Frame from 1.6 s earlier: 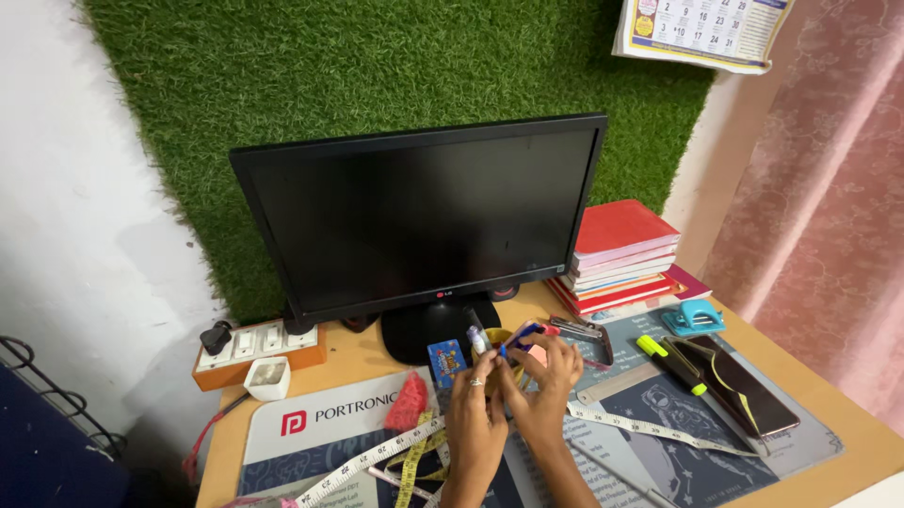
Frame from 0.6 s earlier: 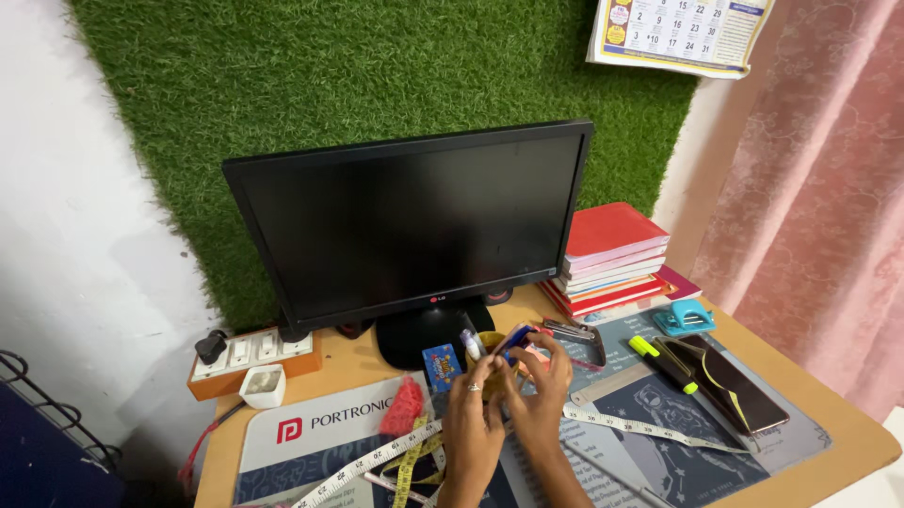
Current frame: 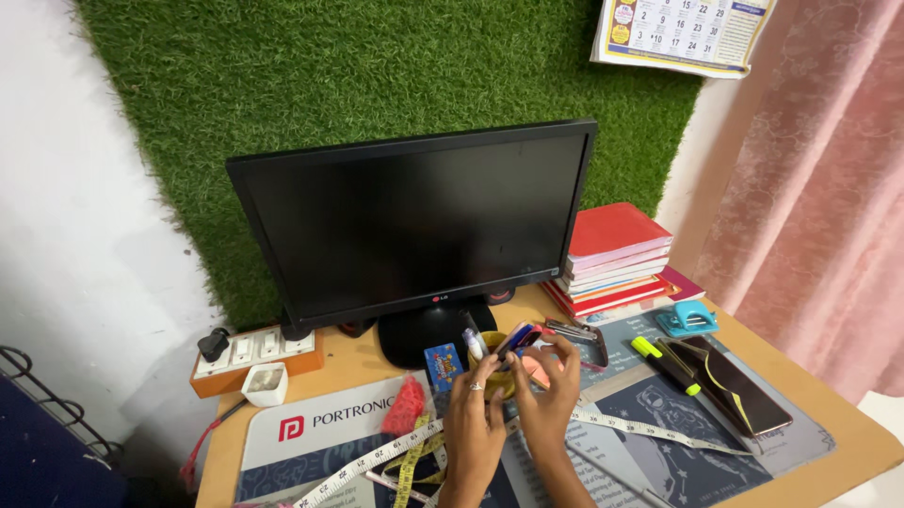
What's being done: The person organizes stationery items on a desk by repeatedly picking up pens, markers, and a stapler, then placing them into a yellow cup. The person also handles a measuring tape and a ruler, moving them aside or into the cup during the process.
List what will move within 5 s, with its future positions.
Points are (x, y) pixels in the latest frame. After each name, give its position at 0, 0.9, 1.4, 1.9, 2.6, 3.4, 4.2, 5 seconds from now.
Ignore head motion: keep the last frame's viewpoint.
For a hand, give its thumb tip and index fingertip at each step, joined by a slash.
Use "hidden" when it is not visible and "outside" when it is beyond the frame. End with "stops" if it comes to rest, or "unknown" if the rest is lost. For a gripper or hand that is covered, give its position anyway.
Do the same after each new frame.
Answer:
pink pen: (398, 487) (398, 487) (398, 487) (398, 487) outside (467, 452) (488, 381) (503, 351)
left hand: (498, 392)/(489, 353) (475, 382)/(465, 355) (467, 393)/(469, 377) (469, 410)/(473, 394) (475, 424)/(477, 415) (486, 403)/(496, 406) (492, 407)/(493, 393) (489, 396)/(489, 384)
right hand: (511, 358)/(523, 350) (509, 368)/(518, 362) (474, 398)/(478, 399) (454, 503)/(456, 491) outside/(460, 504) (498, 427)/(491, 415) (508, 349)/(511, 338) (503, 362)/(523, 339)

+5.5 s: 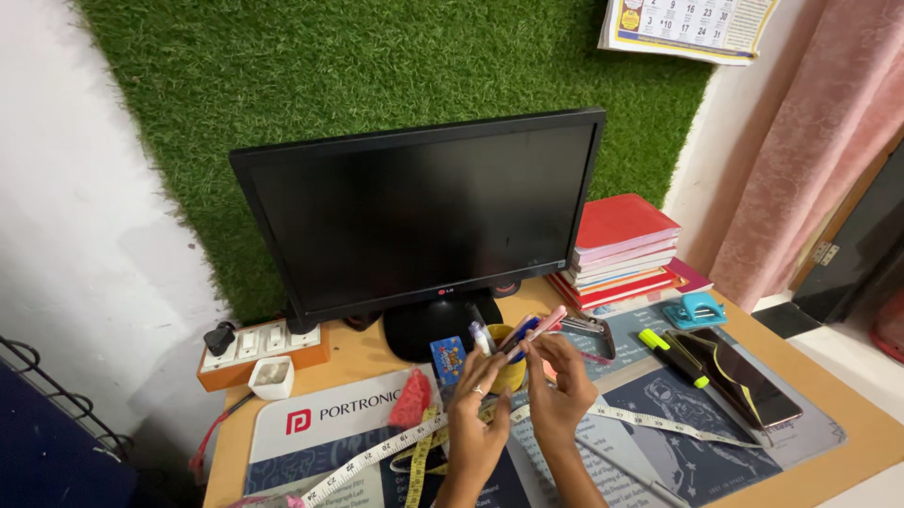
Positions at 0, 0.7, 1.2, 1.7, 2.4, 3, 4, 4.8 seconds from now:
pink pen: (534, 333) (512, 339) (513, 339) (511, 342) (513, 341) (522, 337) stops
left hand: (508, 392)/(502, 353) (507, 400)/(502, 347) (504, 401)/(502, 348) (499, 406)/(500, 348) (504, 399)/(501, 349) (506, 400)/(501, 352) (522, 410)/(521, 361) (550, 424)/(546, 383)
right hand: (528, 350)/(545, 336) (505, 355)/(536, 322) (507, 354)/(522, 331) (508, 356)/(514, 334) (512, 354)/(528, 321) (517, 353)/(533, 320) (528, 354)/(526, 342) (544, 373)/(541, 365)

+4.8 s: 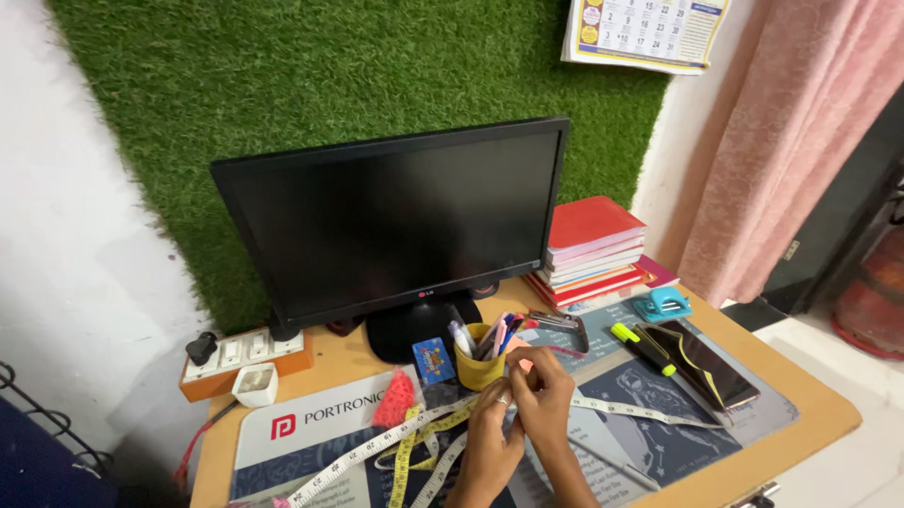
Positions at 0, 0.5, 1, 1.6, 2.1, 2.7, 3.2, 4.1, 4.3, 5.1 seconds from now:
grey pen: (610, 463) (610, 463) (610, 463) (585, 452) (557, 444) (550, 432) (548, 431) (528, 421) (518, 407) (496, 350)
left hand: (523, 417)/(519, 379) (536, 441)/(539, 403) (552, 450)/(557, 432) (540, 455)/(558, 438) (514, 431)/(529, 418) (493, 411)/(506, 397) (501, 414)/(518, 402) (491, 419)/(505, 391) (494, 406)/(494, 384) (490, 391)/(482, 354)
right hand: (516, 369)/(513, 361) (536, 394)/(534, 385) (564, 417)/(559, 406) (564, 453)/(556, 426) (564, 453)/(561, 428) (557, 434)/(558, 421) (556, 432)/(557, 416) (539, 426)/(546, 415) (526, 414)/(534, 401) (497, 355)/(502, 347)

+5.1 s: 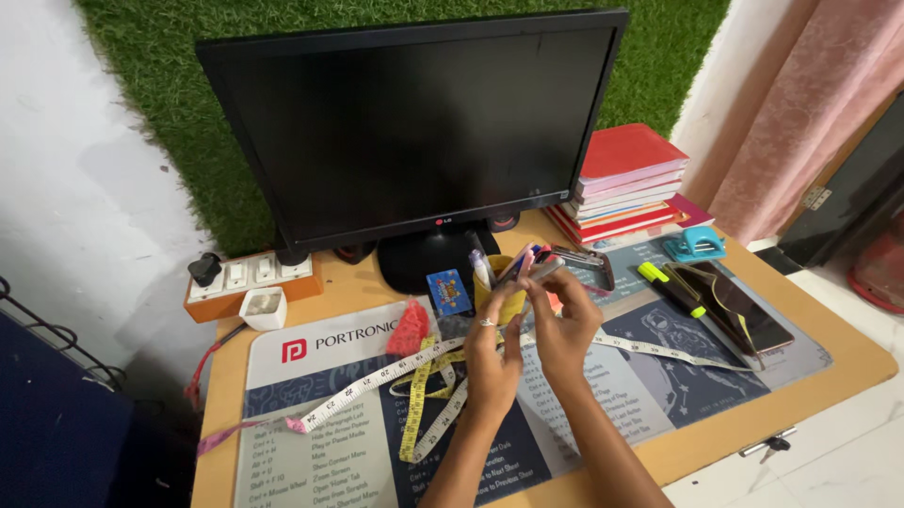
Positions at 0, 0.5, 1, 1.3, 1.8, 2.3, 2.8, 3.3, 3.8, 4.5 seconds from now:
grey pen: (537, 275) (524, 261) (523, 257) (515, 260) (513, 262) (513, 268) (528, 268) (533, 268) (533, 268) (535, 277)
blue pen: (529, 267) (529, 267) (529, 267) (529, 267) (529, 267) (529, 267) (529, 267) (529, 267) (529, 267) (511, 258)
left hand: (517, 320)/(513, 281) (514, 322)/(509, 264) (511, 322)/(500, 269) (510, 326)/(496, 274) (508, 332)/(499, 272) (509, 327)/(497, 269) (508, 322)/(496, 270) (504, 314)/(475, 268) (505, 324)/(477, 265) (505, 320)/(482, 262)
right hand: (528, 283)/(533, 274) (522, 269)/(530, 258) (519, 267)/(530, 250) (510, 276)/(536, 234) (508, 276)/(533, 239) (508, 282)/(518, 266) (520, 277)/(541, 256) (518, 274)/(570, 242) (516, 280)/(537, 246) (508, 279)/(535, 245)

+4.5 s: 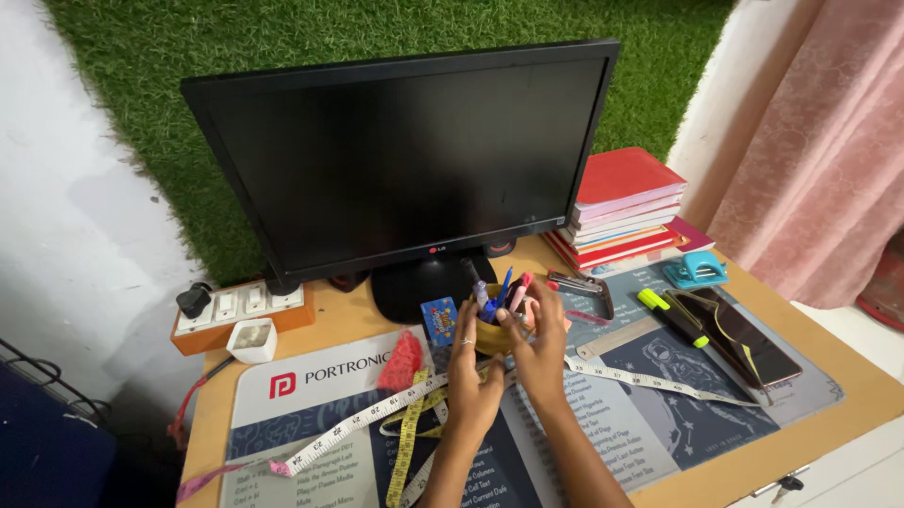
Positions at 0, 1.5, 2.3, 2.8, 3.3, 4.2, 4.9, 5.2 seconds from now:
blue pen: (504, 289) (494, 287) (493, 297) (500, 288) (495, 293) (503, 305) (505, 303) (498, 308)
blue-capped pen: (489, 310) (491, 295) (487, 308) (479, 299) (477, 298) (482, 302) (471, 299) (465, 300)
white marker with purple cap: (480, 295) (469, 289) (470, 298) (467, 291) (465, 290) stops
red-capped pen: (525, 282) (508, 275) (508, 288) (514, 284) (514, 291) (499, 293) (489, 297) hidden
left hand: (497, 357)/(473, 298) (490, 313)/(477, 295) (494, 317)/(482, 309) (481, 310)/(472, 297) (481, 311)/(465, 295) (487, 312)/(474, 295) (467, 312)/(466, 289) (463, 310)/(462, 291)
right hand: (501, 314)/(527, 278) (482, 308)/(488, 273) (497, 300)/(494, 289) (501, 287)/(505, 273) (500, 290)/(502, 272) (517, 284)/(510, 279) (487, 303)/(494, 296) (478, 308)/(478, 301)

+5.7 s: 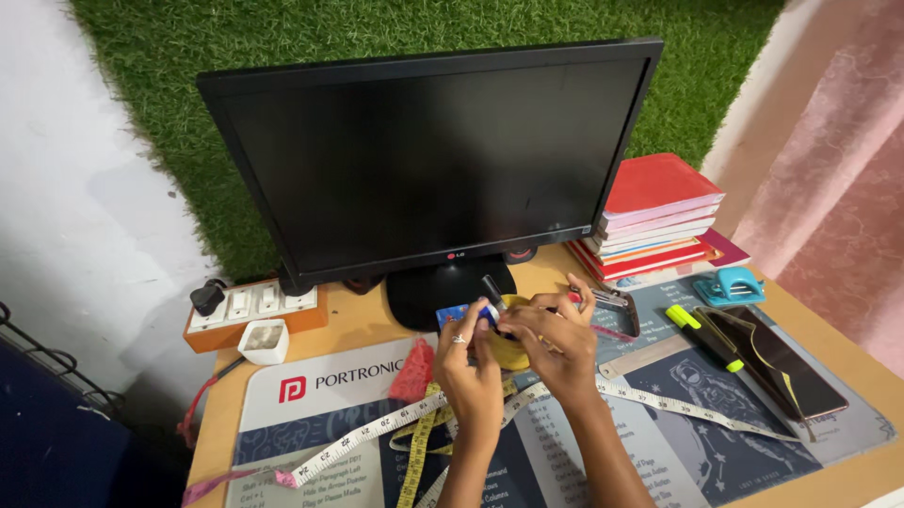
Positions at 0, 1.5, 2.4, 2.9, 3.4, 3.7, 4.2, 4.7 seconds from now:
white marker with purple cap: (490, 309) (493, 300) (501, 286) (499, 283) (500, 286) stops
black marker: (493, 289) (502, 286) (519, 283) stops
red-capped pen: hidden (546, 324) (546, 324) (546, 324) (546, 324) (546, 324) (546, 324) (509, 324)
left hand: (482, 324)/(483, 300) (499, 304)/(478, 301) (505, 303)/(501, 298) (507, 318)/(509, 290) (510, 317)/(510, 291) (515, 323)/(509, 301) (537, 344)/(520, 316) (514, 337)/(509, 320)
right hand: (506, 325)/(503, 323) (506, 302)/(513, 296) (520, 298)/(518, 256) (526, 297)/(522, 257) (522, 298)/(520, 260) (527, 291)/(523, 252) (547, 283)/(541, 266) (536, 340)/(533, 303)

